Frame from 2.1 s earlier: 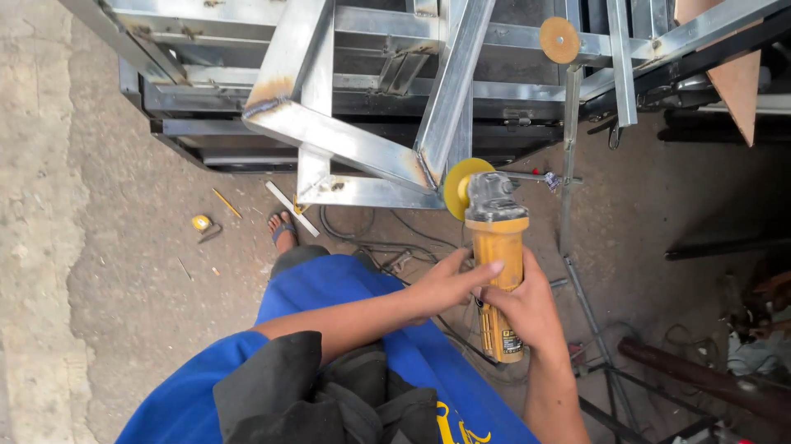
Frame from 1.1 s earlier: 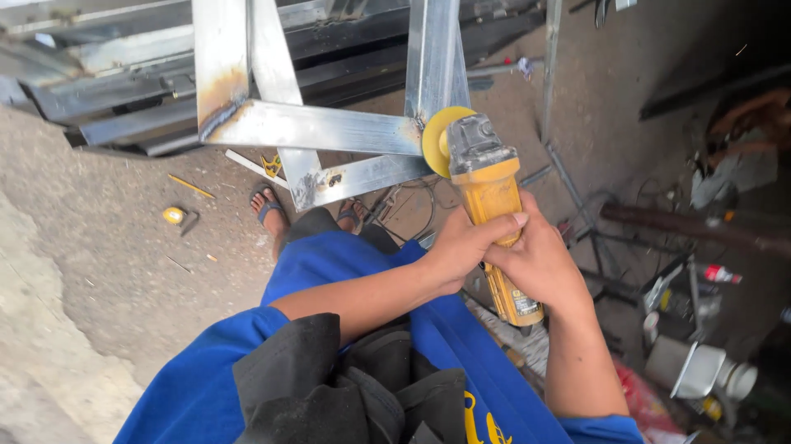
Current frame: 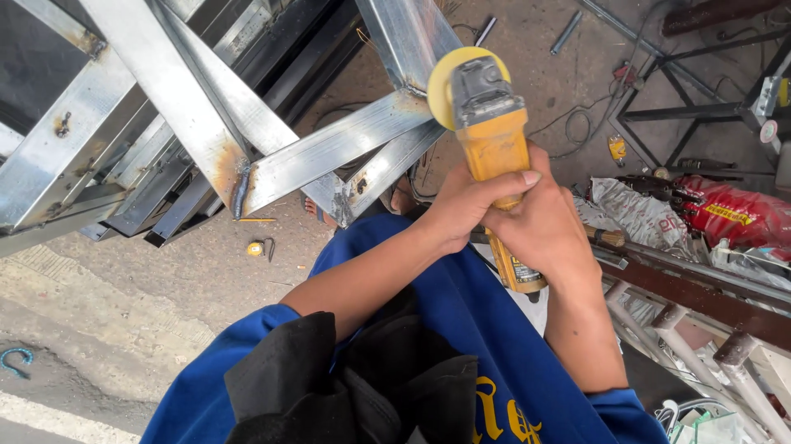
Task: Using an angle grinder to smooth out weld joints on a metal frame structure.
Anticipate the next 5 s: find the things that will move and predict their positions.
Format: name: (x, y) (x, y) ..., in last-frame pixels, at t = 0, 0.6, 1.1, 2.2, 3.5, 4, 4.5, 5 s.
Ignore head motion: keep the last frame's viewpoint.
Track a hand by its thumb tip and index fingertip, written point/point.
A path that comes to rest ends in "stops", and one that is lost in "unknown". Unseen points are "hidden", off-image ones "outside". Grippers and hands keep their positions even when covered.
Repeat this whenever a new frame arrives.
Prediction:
left hand: (543, 177)/(524, 157) (531, 173)/(515, 152) (527, 167)/(515, 150) (539, 164)/(526, 146) (553, 170)/(539, 154) (544, 168)/(531, 152) (537, 158)/(525, 148) (539, 149)/(527, 138)
right hand: (481, 206)/(516, 148) (477, 207)/(505, 144) (472, 205)/(505, 142) (489, 208)/(517, 136) (502, 217)/(532, 150) (491, 213)/(521, 146) (487, 208)/(515, 144) (496, 198)/(523, 138)

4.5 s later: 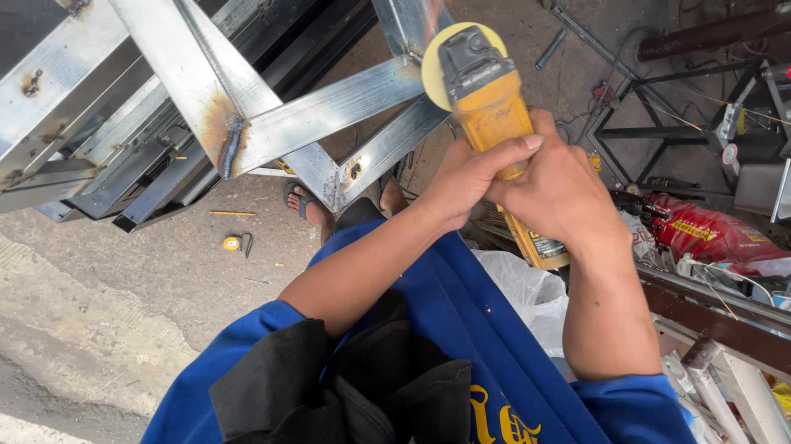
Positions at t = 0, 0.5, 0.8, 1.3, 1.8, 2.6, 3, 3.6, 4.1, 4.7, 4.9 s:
yellow angle grinder: (499, 137) (507, 133) (508, 124) (497, 117) (505, 111) (488, 104) (502, 111) (509, 107) (502, 104) (507, 105) (516, 106)
left hand: (543, 135)/(526, 131) (546, 125)/(528, 121) (551, 116)/(529, 116) (542, 111)/(521, 107) (536, 102)/(542, 97) (523, 105)/(528, 95) (535, 108)/(542, 97) (543, 101)/(545, 93) (554, 85)/(527, 90) (553, 95)/(528, 95) (565, 92)/(540, 95)
right hand: (489, 187)/(517, 125) (499, 175)/(526, 119) (497, 171)/(522, 112) (483, 165)/(507, 105) (493, 149)/(510, 108) (483, 155)/(500, 104) (494, 154)/(512, 112) (504, 152)/(518, 111) (498, 148)/(514, 90) (493, 151)/(524, 95) (505, 150)/(529, 99)

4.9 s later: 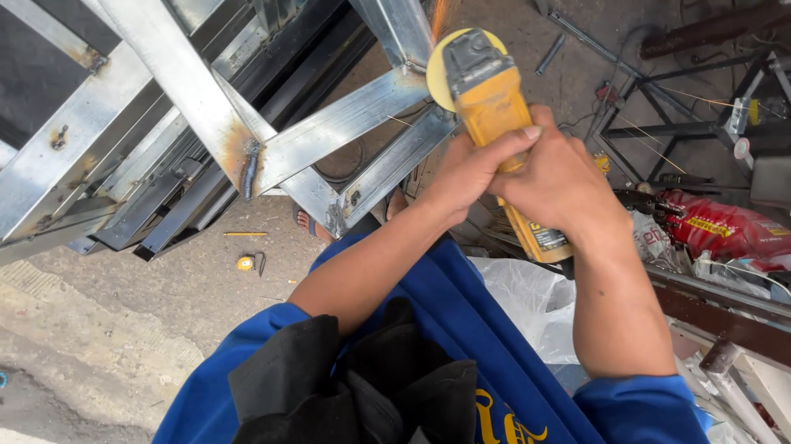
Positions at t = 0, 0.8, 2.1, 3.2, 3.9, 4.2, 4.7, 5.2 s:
yellow angle grinder: (501, 137) (561, 117) (572, 114) (559, 120) (522, 118) (510, 110) (503, 104) (498, 99)
left hand: (543, 125)/(525, 123) (621, 122)/(572, 98) (617, 93)/(573, 82) (604, 100)/(560, 84) (554, 101)/(544, 93) (536, 102)/(543, 95) (528, 98)/(538, 88) (524, 99)/(530, 89)
right hand: (491, 180)/(513, 129) (539, 157)/(571, 97) (568, 158)/(554, 88) (561, 155)/(551, 95) (510, 154)/(530, 98) (504, 142)/(521, 100) (510, 140)/(524, 87) (508, 138)/(517, 79)

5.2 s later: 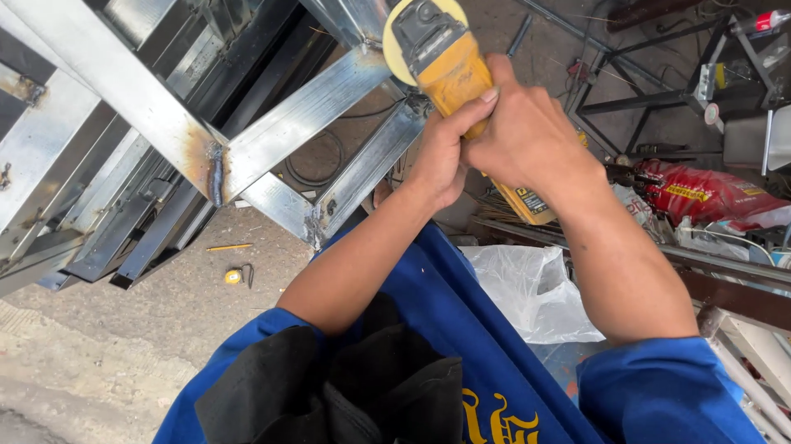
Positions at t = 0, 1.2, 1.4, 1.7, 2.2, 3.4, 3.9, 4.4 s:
yellow angle grinder: (467, 99) (464, 80) (465, 77) (462, 67) (478, 86) (476, 137) stops
left hand: (493, 97)/(499, 86) (489, 74)/(497, 64) (490, 74)/(496, 64) (485, 60)/(494, 51) (317, 110)/(296, 71) (344, 163)/(355, 127) (339, 157)/(356, 129) (340, 157)/(358, 128)
right hand: (481, 138)/(484, 77) (484, 122)/(484, 56) (488, 121)/(480, 50) (479, 104)/(475, 34) (469, 138)/(494, 42) (461, 185)/(496, 100) (463, 177)/(497, 90) (465, 181)/(503, 90)

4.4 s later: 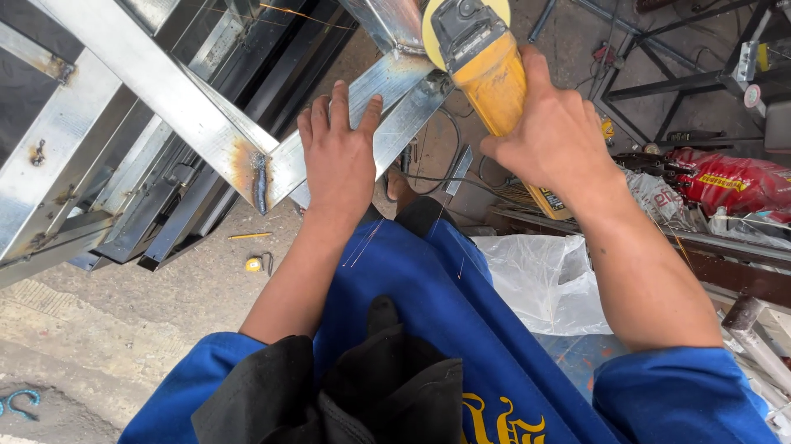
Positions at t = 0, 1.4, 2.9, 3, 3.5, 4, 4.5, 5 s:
yellow angle grinder: (498, 99) (499, 99) (525, 81) (520, 82) (516, 89) (513, 76) stops
left hand: (357, 129)/(375, 98) (354, 130)/(373, 97) (552, 74)/(534, 62) (544, 76)/(531, 63) (527, 81)/(532, 67) (517, 64)/(529, 56) (508, 78)/(522, 47) (508, 76)/(528, 48)
right hand: (484, 148)/(526, 50) (483, 147)/(519, 55) (537, 132)/(495, 56) (533, 132)/(494, 58) (524, 128)/(498, 57) (517, 124)/(499, 48) (522, 112)/(494, 59) (525, 113)/(496, 62)

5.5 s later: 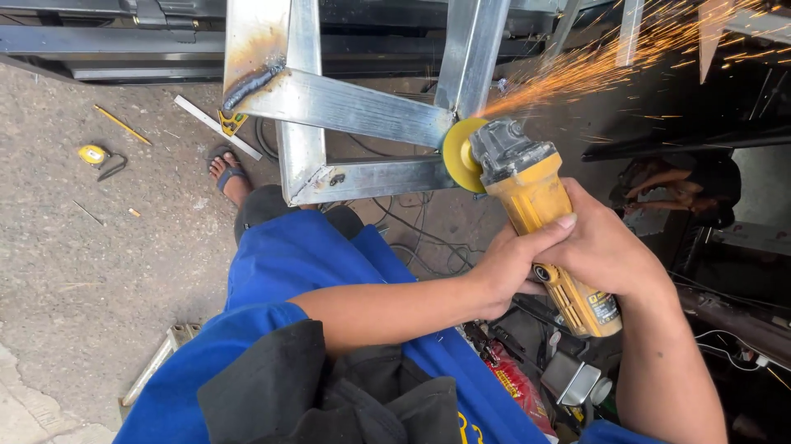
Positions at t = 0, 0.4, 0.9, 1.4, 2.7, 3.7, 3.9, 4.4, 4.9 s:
yellow angle grinder: (541, 220) (548, 207) (538, 199) (543, 196) (558, 204) (581, 204) (574, 201) (565, 206) (551, 219)
left hand: (569, 219)/(564, 214) (574, 205)/(571, 202) (561, 201)/(566, 204) (568, 195)/(569, 194) (593, 205)/(586, 199) (630, 206)/(587, 184) (625, 203)/(582, 181) (615, 208)/(572, 189) (603, 224)/(565, 202)
right hand: (532, 252)/(535, 209) (536, 237)/(537, 189) (530, 233)/(540, 195) (533, 225)/(541, 190) (550, 233)/(545, 192) (568, 228)/(574, 170) (562, 223)/(567, 168) (550, 224)/(557, 179) (537, 239)/(544, 194)

